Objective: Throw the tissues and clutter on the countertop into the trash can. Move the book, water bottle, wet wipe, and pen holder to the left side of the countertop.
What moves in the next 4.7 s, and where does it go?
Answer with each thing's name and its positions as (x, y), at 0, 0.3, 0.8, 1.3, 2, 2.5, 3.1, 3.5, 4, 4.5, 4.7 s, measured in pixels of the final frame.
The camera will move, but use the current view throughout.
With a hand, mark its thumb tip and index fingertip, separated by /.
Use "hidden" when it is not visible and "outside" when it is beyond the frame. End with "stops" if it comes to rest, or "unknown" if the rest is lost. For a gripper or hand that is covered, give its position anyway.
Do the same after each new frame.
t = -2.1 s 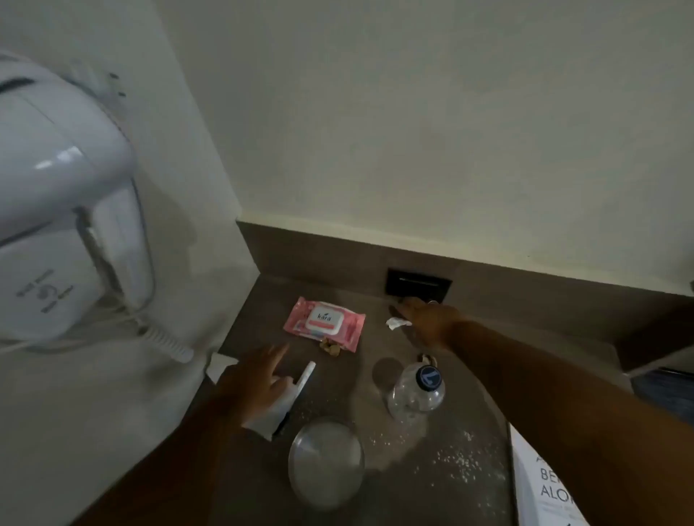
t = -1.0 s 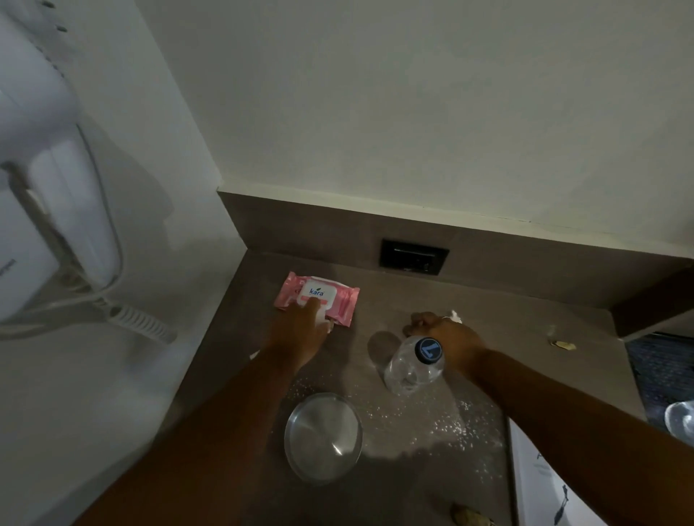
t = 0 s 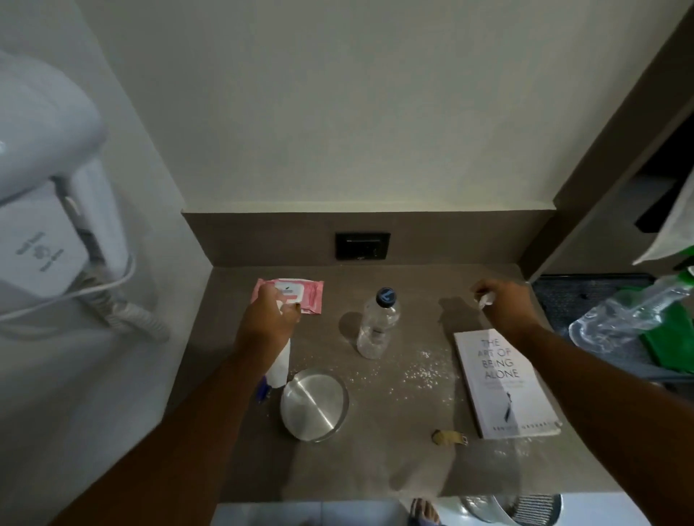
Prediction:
flat white tissue: (279, 363) (298, 385) (328, 421) (325, 453) outside (540, 512) (480, 463) (487, 461) hidden hidden hidden
small crumpled white tissue: (486, 299) (478, 289) (449, 302) (501, 318) (667, 461) (564, 479) (488, 460) hidden hidden hidden hidden
small tan scrap: (453, 286) (453, 286) (440, 299) hidden hidden hidden hidden hidden hidden hidden hidden
brown wrapper scrap: (449, 437) (449, 437) (449, 437) (397, 431) (583, 428) (515, 458) (467, 452) (477, 451) hidden hidden hidden
left hand: (280, 302)/(270, 296) (359, 359)/(358, 361) (409, 435)/(412, 412) (399, 428)/(390, 428) (617, 444)/(614, 453) (518, 462)/(513, 465) (472, 456)/(472, 456) (493, 477)/(481, 458) outside/(513, 501) (469, 515)/(431, 470) (412, 476)/(375, 433)
right hand: (468, 300)/(456, 290) (480, 290)/(470, 284) (448, 307)/(444, 303) (497, 320)/(491, 319) (646, 467)/(644, 466) (549, 486)/(546, 478) (497, 461)/(491, 460) (501, 468)/(494, 467) outside/(570, 482) (557, 499)/(543, 439) (511, 461)/(507, 408)

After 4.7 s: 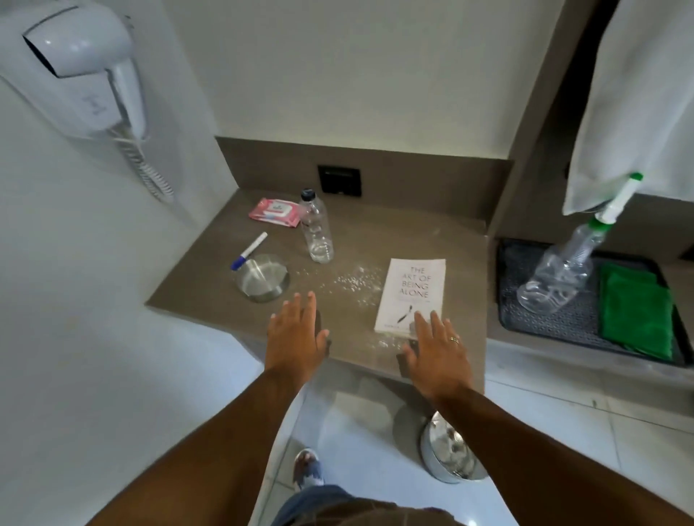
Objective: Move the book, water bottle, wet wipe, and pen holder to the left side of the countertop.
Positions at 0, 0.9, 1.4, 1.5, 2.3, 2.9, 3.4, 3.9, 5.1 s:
white paperback book: (412, 296) (410, 296) (413, 279) (409, 256) (241, 156) (226, 195) (230, 200) (233, 199) (217, 193)
clear water bottle with dark cap: (316, 227) (316, 227) (316, 227) (316, 227) (316, 227) (304, 199) (253, 151) (248, 156) (256, 160)
pink wet wipes pack: (278, 212) (278, 212) (278, 212) (278, 212) (278, 212) (278, 212) (278, 212) (278, 212) (249, 208)
left hand: (326, 328)/(308, 291) (386, 285)/(382, 287) (395, 257)/(397, 261) (390, 238)/(393, 238) (218, 150)/(227, 148) (214, 170)/(223, 189) (254, 230)/(244, 210) (254, 232)/(246, 212) (226, 204)/(230, 205)
right hand: (406, 343)/(421, 309) (424, 284)/(442, 296) (442, 274)/(435, 285) (436, 246)/(428, 258) (280, 166)/(300, 165) (283, 160)/(292, 149) (242, 129)/(246, 120) (239, 149)/(246, 137) (251, 221)/(264, 205)

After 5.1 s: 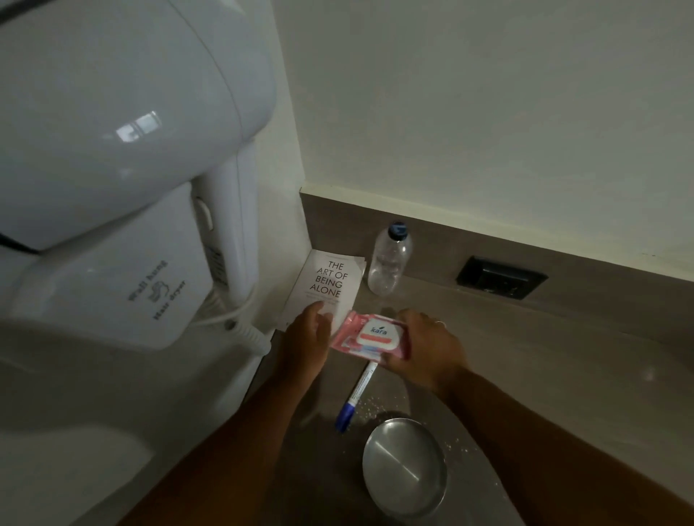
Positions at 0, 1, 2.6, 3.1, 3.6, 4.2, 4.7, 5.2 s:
pink wet wipes pack: (372, 336) (333, 265) stops
round steel dish: (404, 467) (404, 467) (402, 458) (345, 352) (311, 306) stops
white marker with blue cap: (357, 396) (357, 396) (357, 396) (357, 396) (357, 396) (347, 360) (318, 297) (315, 280)
left hand: (323, 313)/(321, 305) (325, 329)/(314, 299) (377, 437)/(356, 436) (314, 363)/(311, 374) (300, 344)/(302, 346) (329, 373)/(318, 366) (310, 314)/(311, 314) (312, 313)/(311, 301)
right hand: (374, 357)/(388, 322) (353, 308)/(353, 291) (437, 450)/(427, 441) (378, 342)/(379, 347) (358, 329)/(351, 319) (368, 348)/(369, 342) (322, 280)/(319, 271) (342, 265)/(339, 258)

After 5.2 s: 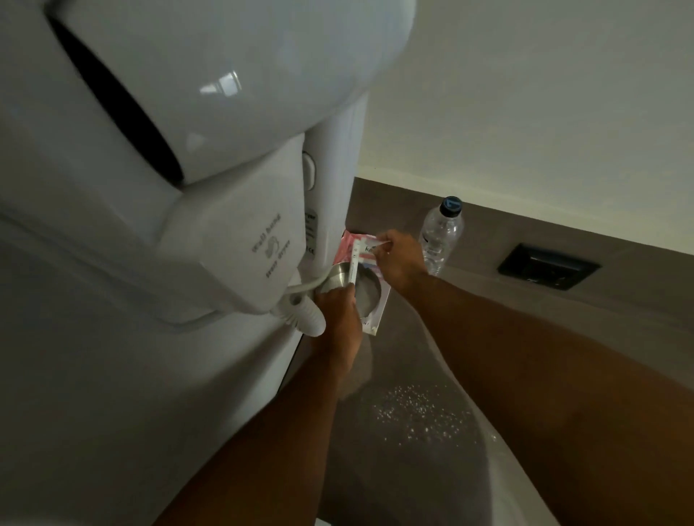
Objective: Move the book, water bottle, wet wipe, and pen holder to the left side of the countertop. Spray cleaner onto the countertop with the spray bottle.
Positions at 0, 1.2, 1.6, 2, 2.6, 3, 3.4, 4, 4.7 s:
left hand: (352, 298)/(350, 287) outside outside outside (534, 459)/(511, 392) (369, 451)/(330, 407) (359, 449)/(319, 403) (593, 430)/(553, 367) outside
right hand: (381, 251)/(378, 243) outside outside outside outside outside outside outside outside

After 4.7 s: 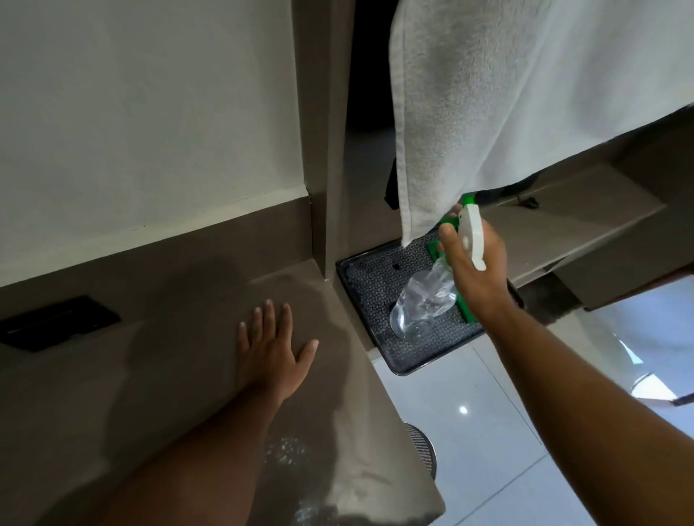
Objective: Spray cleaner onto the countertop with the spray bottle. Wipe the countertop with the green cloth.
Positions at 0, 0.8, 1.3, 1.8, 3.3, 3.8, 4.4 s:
green cloth: (463, 304) (476, 286) (501, 334) (392, 419) (320, 361) (267, 432) outside
left hand: (311, 339)/(282, 303) (310, 342)/(281, 310) (311, 341)/(282, 311) (309, 340)/(281, 307) (134, 388)/(109, 360) (135, 391)/(112, 361) (140, 392)/(117, 360)
right hand: (442, 225)/(448, 232) (478, 295)/(500, 298) (519, 330)/(509, 318) (383, 377)/(384, 374) (286, 349)/(290, 315) (229, 435)/(222, 393) outside/(273, 471)

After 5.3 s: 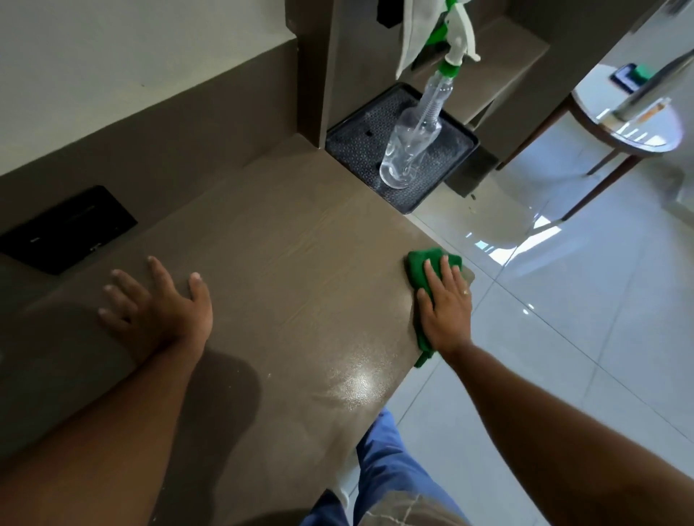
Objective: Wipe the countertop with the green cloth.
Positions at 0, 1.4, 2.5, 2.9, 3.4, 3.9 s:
green cloth: (432, 293) (279, 234) (210, 306) (337, 325) (207, 478) (325, 380)
left hand: (194, 281)/(150, 265) (189, 281)/(150, 267) outside outside outside outside
right hand: (417, 293)/(422, 267) (246, 247)/(230, 222) (169, 339)/(132, 325) (334, 364)/(296, 360) outside/(132, 521) (284, 397)/(272, 351)

